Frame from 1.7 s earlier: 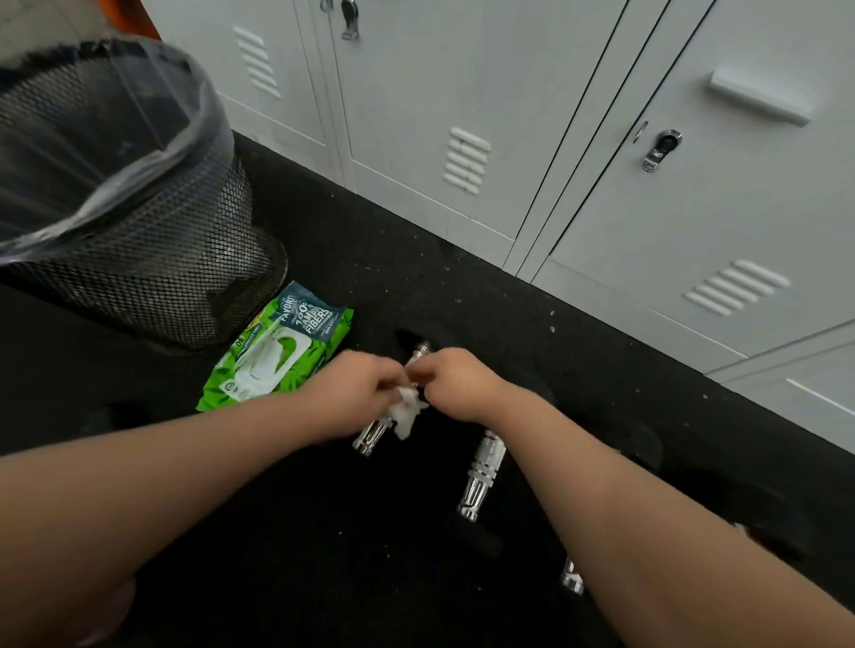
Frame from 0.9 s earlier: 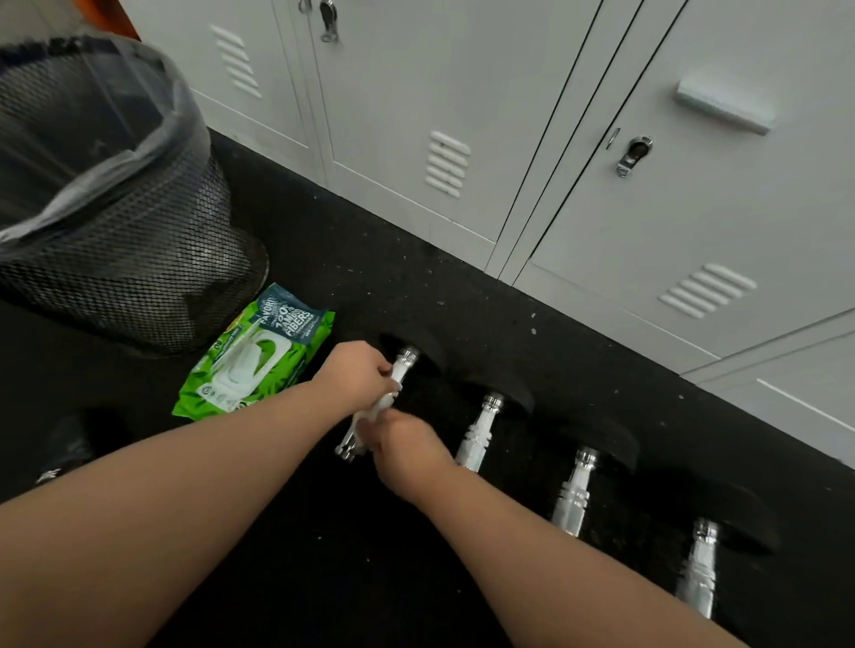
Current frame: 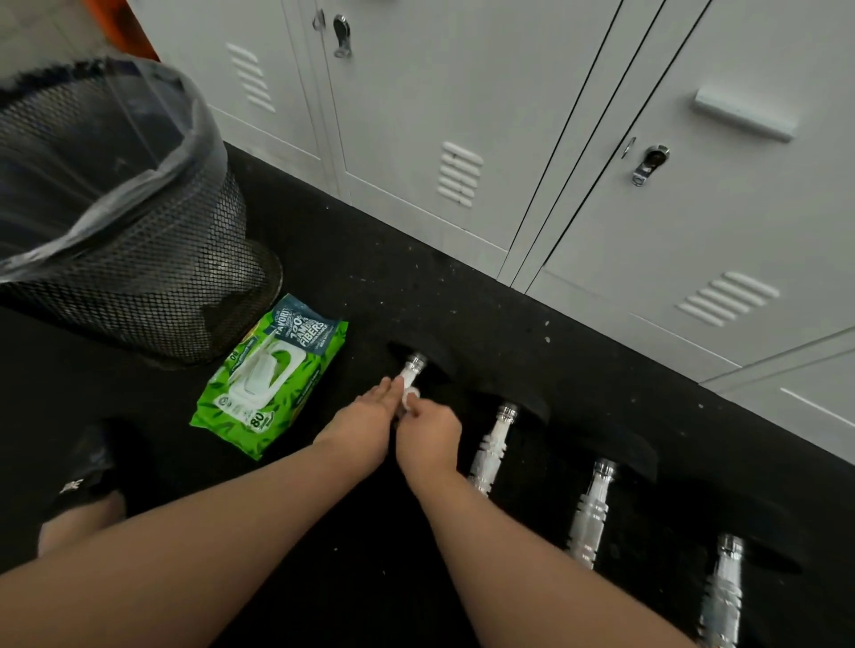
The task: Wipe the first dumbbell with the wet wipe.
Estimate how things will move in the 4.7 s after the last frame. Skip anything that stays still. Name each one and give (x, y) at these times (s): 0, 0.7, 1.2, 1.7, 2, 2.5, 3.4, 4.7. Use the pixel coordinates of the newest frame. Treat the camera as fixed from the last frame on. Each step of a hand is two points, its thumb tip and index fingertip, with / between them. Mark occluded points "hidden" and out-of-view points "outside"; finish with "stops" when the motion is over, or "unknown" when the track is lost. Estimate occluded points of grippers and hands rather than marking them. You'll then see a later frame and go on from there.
left hand: (383, 416)/(399, 367) (381, 418)/(396, 363) (382, 422)/(397, 365) (384, 419)/(397, 363) (386, 422)/(398, 365) (381, 419)/(390, 353) (384, 417)/(388, 343) (382, 426)/(394, 371)
right hand: (409, 404)/(399, 413) (408, 395)/(399, 383) (407, 402)/(394, 398) (401, 399)/(394, 399) (386, 411)/(369, 404) (412, 389)/(408, 385) (400, 398)/(395, 371) (414, 397)/(408, 386)

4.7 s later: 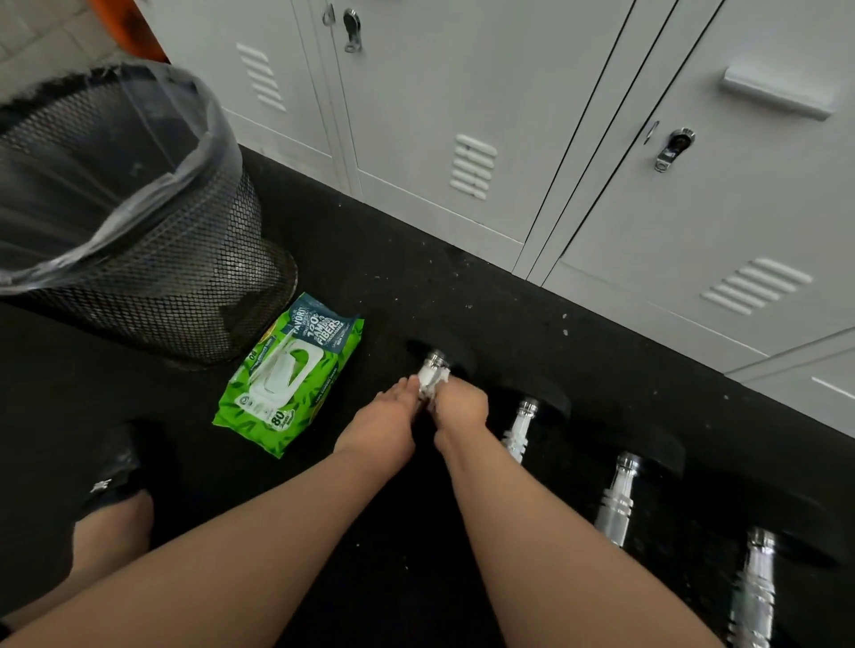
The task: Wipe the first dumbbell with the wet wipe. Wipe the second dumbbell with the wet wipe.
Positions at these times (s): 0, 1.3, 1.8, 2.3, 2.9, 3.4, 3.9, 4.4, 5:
white wet wipe: (432, 381) (426, 406) (423, 394) (612, 424) (525, 430) (527, 419) (505, 416) (523, 437) (529, 437)
left hand: (401, 423)/(412, 368) (401, 413)/(409, 364) (410, 410)/(411, 367) (402, 429)/(410, 371) (509, 478)/(509, 462) (503, 492)/(508, 436) (500, 495)/(508, 436) (510, 480)/(512, 434) (513, 481)/(514, 433)
right hand: (433, 394)/(426, 383) (420, 409)/(413, 407) (420, 411)/(411, 402) (618, 448)/(611, 420) (543, 437)/(527, 421) (527, 433)/(521, 429) (526, 437)/(509, 418) (525, 456)/(516, 432) (530, 456)/(524, 437)

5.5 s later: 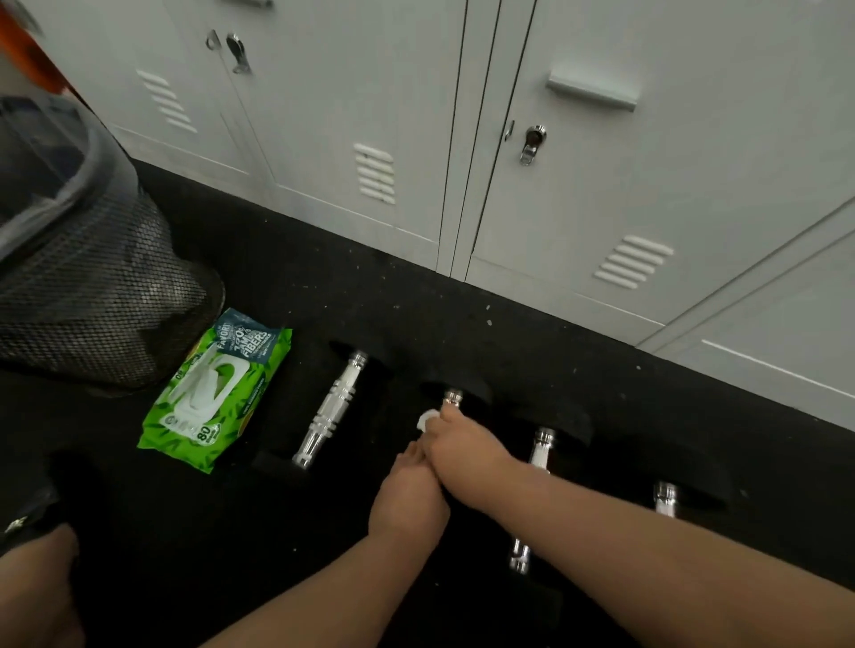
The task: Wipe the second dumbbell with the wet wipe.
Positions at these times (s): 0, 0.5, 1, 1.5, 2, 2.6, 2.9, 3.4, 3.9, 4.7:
white wet wipe: (429, 421) (438, 402) (436, 418) (432, 422) (447, 442) (415, 404) (420, 434) (399, 451) (390, 482) hidden
left hand: (437, 472)/(439, 434) (438, 470)/(438, 421) (437, 468)/(437, 421) (438, 467)/(435, 428) (441, 455)/(444, 420) (412, 398)/(412, 399) (422, 445)/(428, 456) (394, 457)/(397, 462) (376, 482)/(393, 489) (423, 494)/(424, 488)
right hand: (436, 442)/(433, 435) (444, 442)/(438, 424) (439, 436)/(427, 417) (428, 447)/(421, 434) (460, 444)/(449, 432) (429, 465)/(449, 417) (423, 461)/(442, 407) (435, 457)/(435, 403) (449, 444)/(434, 400) (455, 452)/(438, 402)

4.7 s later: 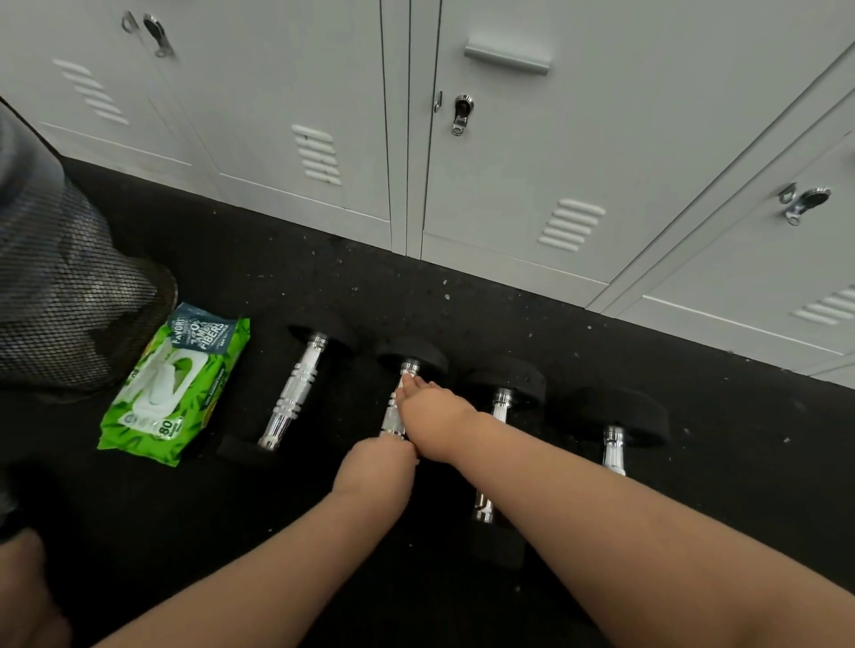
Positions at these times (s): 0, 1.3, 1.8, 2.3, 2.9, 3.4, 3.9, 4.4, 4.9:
white wet wipe: hidden (394, 437) (393, 452) (406, 462) (402, 465) (423, 389) (417, 380) (418, 400) (407, 384)
left hand: (389, 462)/(391, 458) (396, 396)/(402, 372) (395, 399)/(402, 377) (396, 411)/(403, 372) (394, 414)/(399, 369) (402, 415)/(407, 371) (399, 421)/(404, 372) (396, 426)/(405, 375) (389, 420)/(396, 384)
right hand: (419, 421)/(400, 376) (406, 457)/(390, 449) (403, 463)/(388, 453) (406, 459)/(389, 461) (402, 456)/(387, 453) (420, 391)/(412, 385) (411, 386)/(406, 380) (424, 404)/(415, 390) (413, 420)/(403, 382)

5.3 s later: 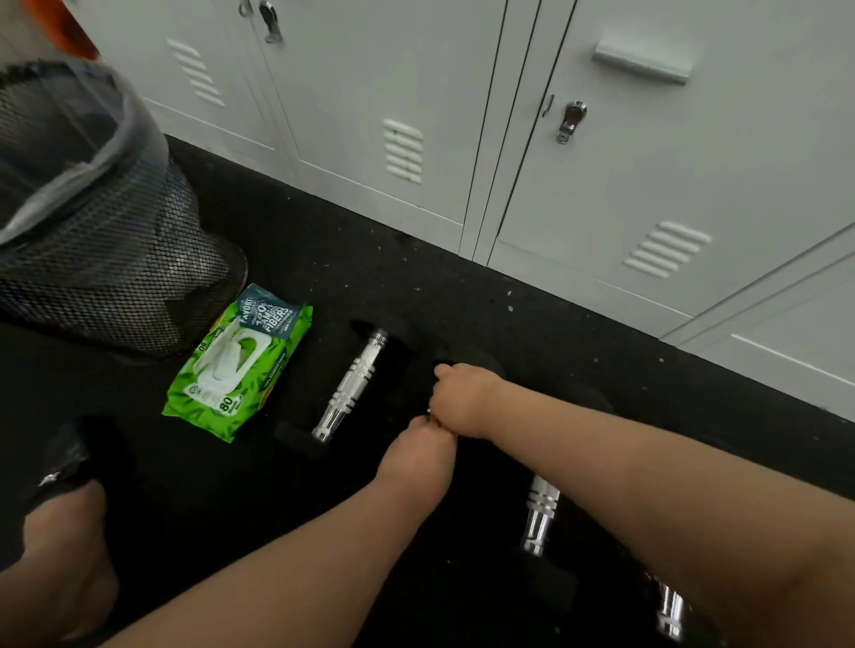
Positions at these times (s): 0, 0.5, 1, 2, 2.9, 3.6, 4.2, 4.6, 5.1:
white wet wipe: (463, 395) (460, 395) (458, 395) (458, 404) (458, 388) (454, 479) (463, 402) (457, 400) (458, 395)
left hand: (436, 444)/(443, 432) (440, 440)/(446, 427) (446, 433)/(451, 394) (436, 433)/(444, 394) (437, 436)/(446, 393) (448, 442)/(448, 391) (433, 445)/(444, 394) (433, 436)/(443, 390) (441, 435)/(447, 396)
right hand: (434, 409)/(441, 407) (441, 408)/(441, 407) (448, 429)/(449, 400) (450, 424)/(444, 410) (460, 407)/(450, 396) (455, 454)/(438, 449) (461, 414)/(446, 408) (468, 407)/(455, 406) (458, 407)/(455, 393)

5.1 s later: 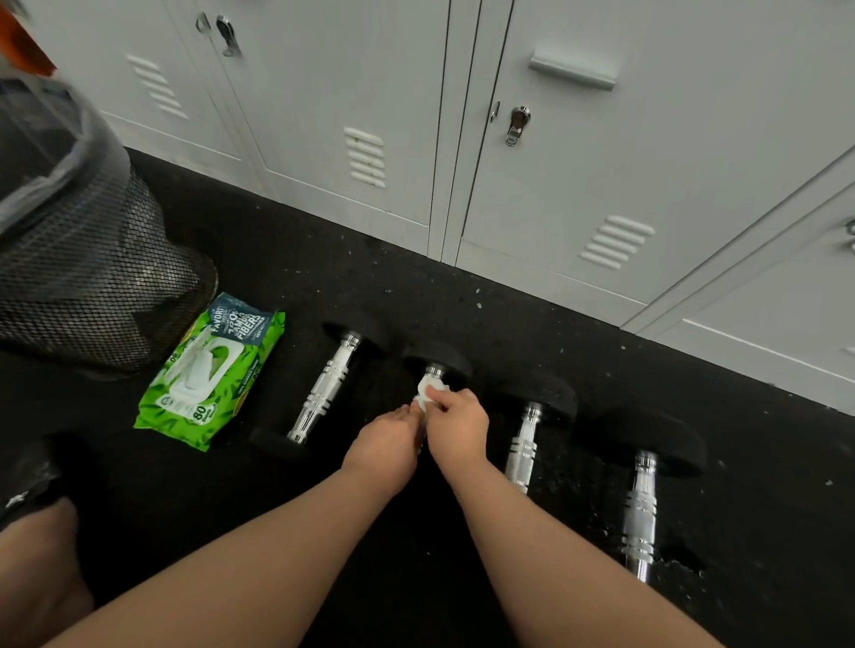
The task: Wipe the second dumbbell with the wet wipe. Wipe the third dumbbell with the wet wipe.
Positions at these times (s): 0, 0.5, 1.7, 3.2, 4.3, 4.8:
white wet wipe: (430, 390) (431, 394) (423, 378) (433, 405) (534, 437) (525, 435)
left hand: (415, 429)/(420, 392) (425, 432)/(426, 402) (425, 385)/(429, 384) (434, 409)/(444, 411) (523, 484)/(521, 429) (514, 487)/(519, 427)
right hand: (431, 402)/(427, 388) (430, 406)/(426, 400) (441, 421)/(426, 378) (443, 431)/(421, 406) (537, 441)/(521, 431) (533, 427)/(516, 432)

